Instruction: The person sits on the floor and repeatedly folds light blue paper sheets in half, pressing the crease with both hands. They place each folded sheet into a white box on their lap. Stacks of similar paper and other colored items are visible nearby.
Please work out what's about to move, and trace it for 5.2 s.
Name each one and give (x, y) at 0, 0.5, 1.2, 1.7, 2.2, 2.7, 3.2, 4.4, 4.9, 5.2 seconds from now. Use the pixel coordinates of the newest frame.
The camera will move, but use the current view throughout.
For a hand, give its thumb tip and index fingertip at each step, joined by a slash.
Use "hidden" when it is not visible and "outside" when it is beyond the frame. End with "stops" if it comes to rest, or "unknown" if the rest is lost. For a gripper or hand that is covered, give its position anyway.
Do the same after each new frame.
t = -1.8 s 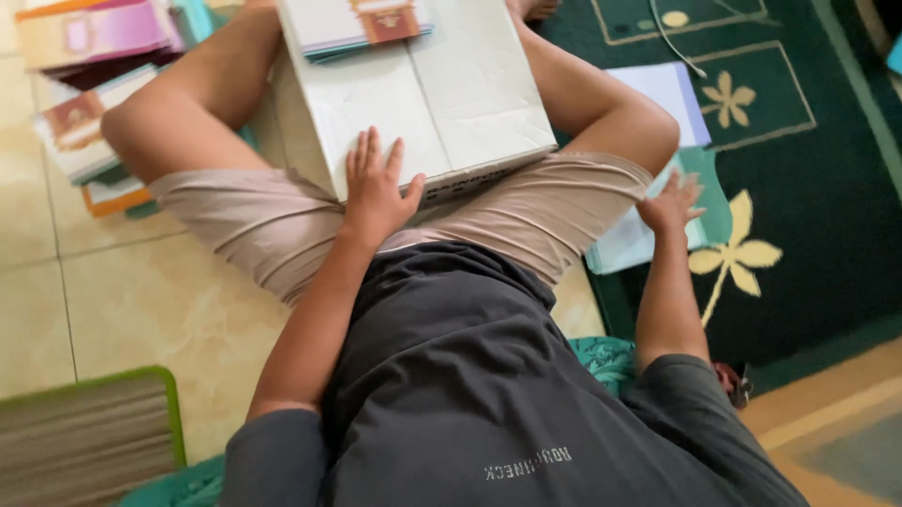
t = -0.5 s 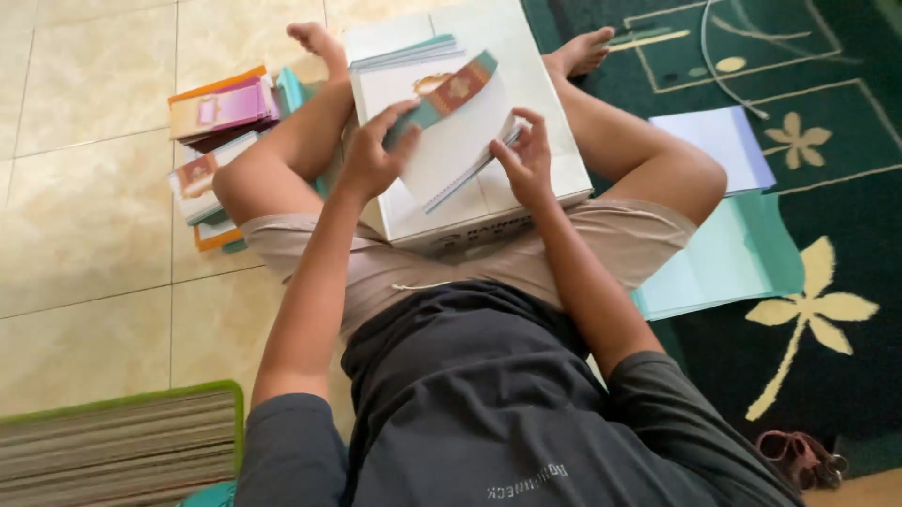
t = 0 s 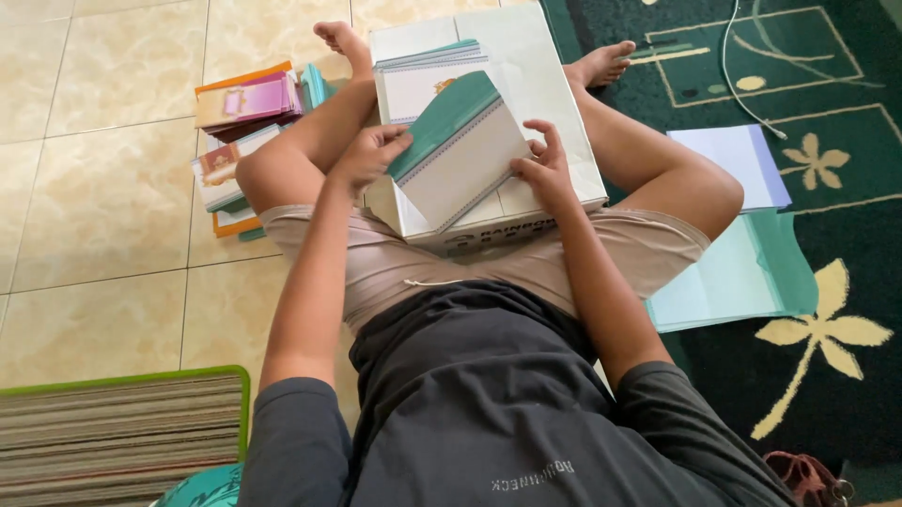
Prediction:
teal and white folded card: (459, 152) (484, 171) (465, 174) (462, 178) (468, 182) (479, 196) (484, 198) (487, 198) (480, 198) (477, 197)
left hand: (413, 138)/(416, 132) (467, 179)/(484, 159) (455, 181)/(453, 173) (469, 214)/(462, 178) (488, 225)/(484, 195) (453, 204)/(431, 171) (475, 180)/(471, 148) (473, 185)/(444, 155) (448, 170)/(433, 144) (446, 172)/(433, 144)
right hand: (513, 163)/(527, 124) (573, 131)/(493, 142) (483, 246)/(487, 223) (464, 214)/(461, 183) (488, 176)/(503, 148) (463, 183)/(480, 151) (473, 157)/(484, 128) (481, 153)/(503, 126) (477, 154)/(498, 125) (450, 175)/(463, 147)

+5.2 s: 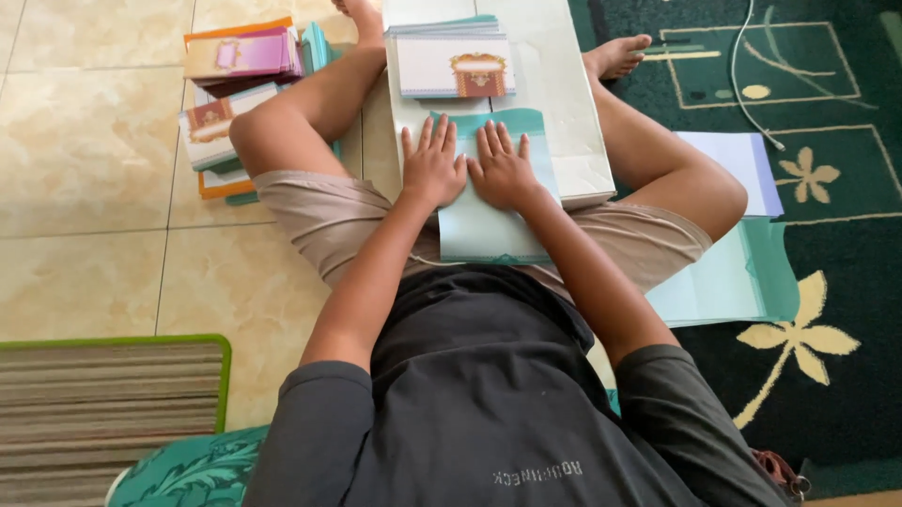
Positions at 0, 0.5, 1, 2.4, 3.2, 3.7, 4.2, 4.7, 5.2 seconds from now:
teal and white folded card: (493, 187) (493, 187) (521, 209) (707, 276) (726, 273) stops
teal and white folded card: (455, 65) (455, 65) (455, 65) (455, 65) (496, 91) (514, 122) (507, 147) (492, 173) (487, 168)
left hand: (463, 158)/(451, 127) (465, 155)/(453, 128) (466, 147)/(459, 129) (463, 166)/(431, 108) (453, 104)/(457, 92) (487, 131)/(482, 95) (466, 116)/(477, 95) (462, 149)/(443, 118) (519, 202)/(501, 169)
right hand: (467, 162)/(482, 133) (537, 228)/(544, 206) (578, 259)/(576, 207) (722, 289)/(716, 273) (532, 131)/(538, 111) (559, 127)/(556, 121) (558, 139)/(556, 111) (541, 164)/(529, 139) (535, 165)/(540, 146)

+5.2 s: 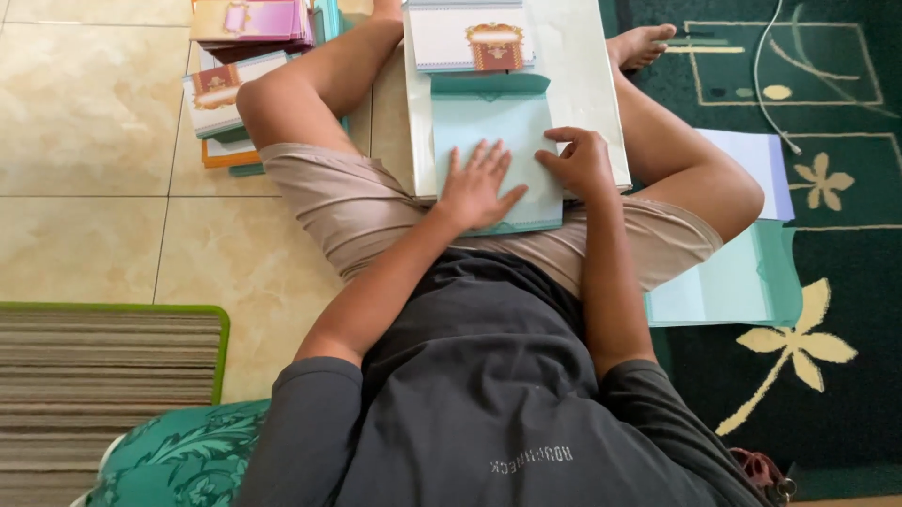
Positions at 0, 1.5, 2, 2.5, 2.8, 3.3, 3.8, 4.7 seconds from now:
teal and white folded card: (495, 155) (482, 154) (483, 169) stops
left hand: (525, 193)/(509, 157) (488, 181)/(482, 144) (475, 196)/(472, 160) (474, 160)/(469, 134) (472, 126)/(468, 95) (454, 133)/(433, 95) (451, 132)/(434, 96) (442, 166)/(435, 131)
right hand: (544, 156)/(550, 136) (477, 137)/(497, 115) (477, 135)/(508, 111) (479, 125)/(510, 89) (484, 127)/(508, 93) (474, 131)/(509, 95) (498, 131)/(524, 94) (518, 170)/(541, 136)

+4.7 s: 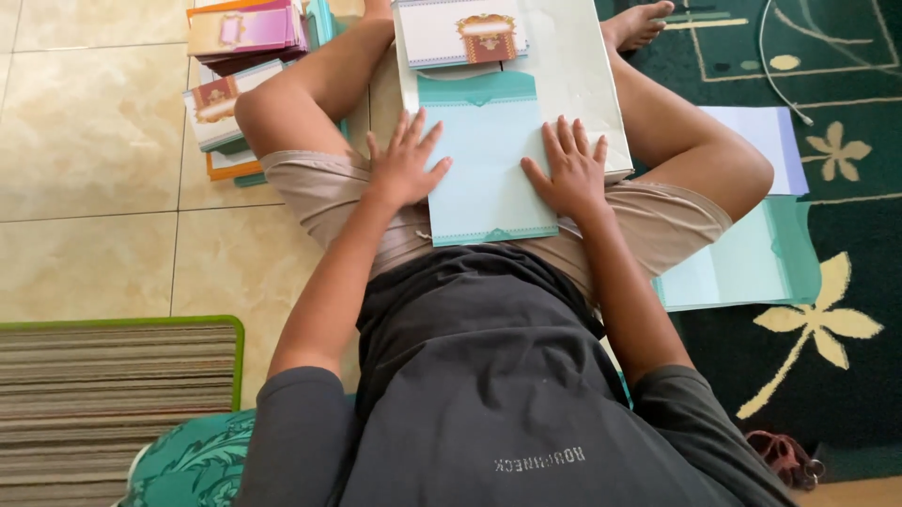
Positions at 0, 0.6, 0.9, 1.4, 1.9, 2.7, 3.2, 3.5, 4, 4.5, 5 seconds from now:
teal and white folded card: (486, 159) (483, 158) (484, 177) (761, 127) (744, 239) (743, 255) stops
teal and white folded card: (462, 31) (462, 31) (462, 31) (462, 31) (462, 31) (462, 31) (462, 31) (482, 22) (513, 122) (516, 120) (500, 158)
left hand: (448, 162)/(439, 127) (448, 167)/(434, 127) (442, 166)/(428, 123) (434, 163)/(423, 125) (438, 161)/(424, 122) (438, 162)/(420, 126) (424, 62)/(420, 55) (424, 39)/(425, 32) (466, 97)/(472, 89) (467, 93)/(441, 43) (448, 100)/(449, 88)
right hand: (524, 161)/(546, 125) (540, 197)/(571, 163) (536, 223)/(547, 179) (802, 192)/(871, 142) (706, 285)/(714, 274) (756, 249)/(766, 257) (534, 146)/(536, 126) (553, 125)/(555, 109) (558, 139)/(565, 116) (558, 148)/(599, 86) (553, 169)/(552, 158)

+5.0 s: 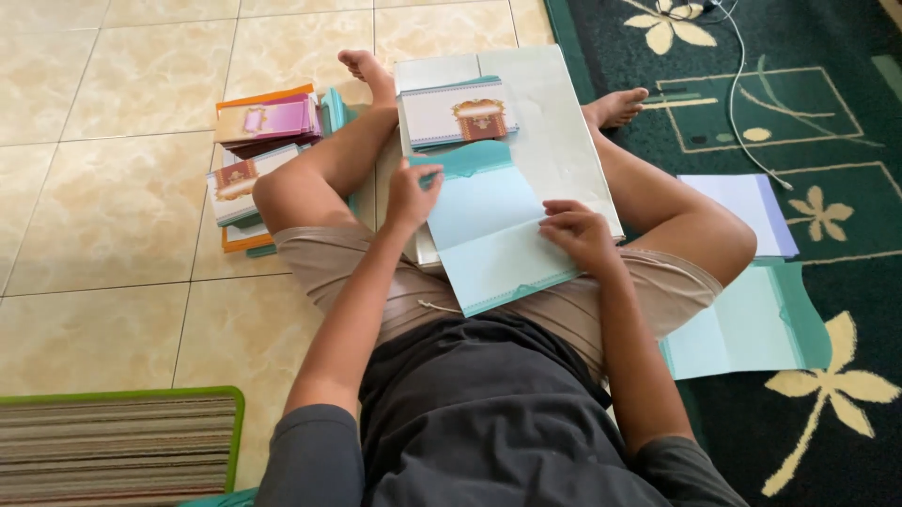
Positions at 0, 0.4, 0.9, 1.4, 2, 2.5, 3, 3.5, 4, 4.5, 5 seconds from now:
left hand: (444, 178)/(444, 168) (524, 251)/(519, 221) (460, 219)/(452, 191) (460, 220)/(453, 193) (482, 215)/(482, 189) (449, 192)/(427, 165) (473, 239)/(456, 204) (508, 242)/(483, 208) (454, 193)/(438, 165) stops
right hand: (543, 236)/(542, 226) (530, 244)/(528, 228) (496, 256)/(493, 239) (480, 227)/(493, 195) (486, 205)/(499, 177) (484, 209)/(494, 180) (443, 192)/(446, 164) (520, 188)/(528, 158) (521, 188)/(527, 160) (494, 169)/(504, 142) (534, 270)/(530, 258)

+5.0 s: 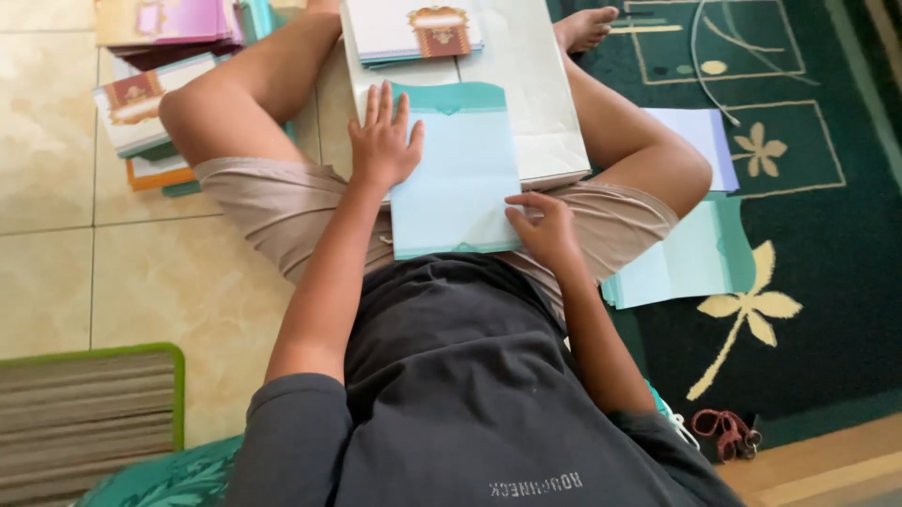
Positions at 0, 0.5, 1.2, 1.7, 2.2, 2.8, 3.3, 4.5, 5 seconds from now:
teal and white folded card: (454, 170) (469, 169) (716, 246) (694, 247) stops
teal and white folded card: (416, 28) (416, 28) (416, 28) (416, 28) (416, 28) (482, 102) (473, 134) (458, 160) (457, 155)
left hand: (419, 124)/(400, 95) (424, 125)/(412, 105) (432, 129)/(418, 103) (431, 128)/(416, 100) (389, 61)/(379, 54) (438, 82)/(454, 63) (436, 110)/(445, 119) (462, 150)/(452, 112) (459, 139)/(454, 109)
right hand: (512, 216)/(508, 203) (505, 188)/(503, 154) (680, 280)/(705, 268) (659, 273)/(691, 276) (722, 118)/(686, 107) (514, 139)/(547, 89) (489, 153)/(543, 87) (453, 203)/(456, 154) (480, 184)/(495, 148)

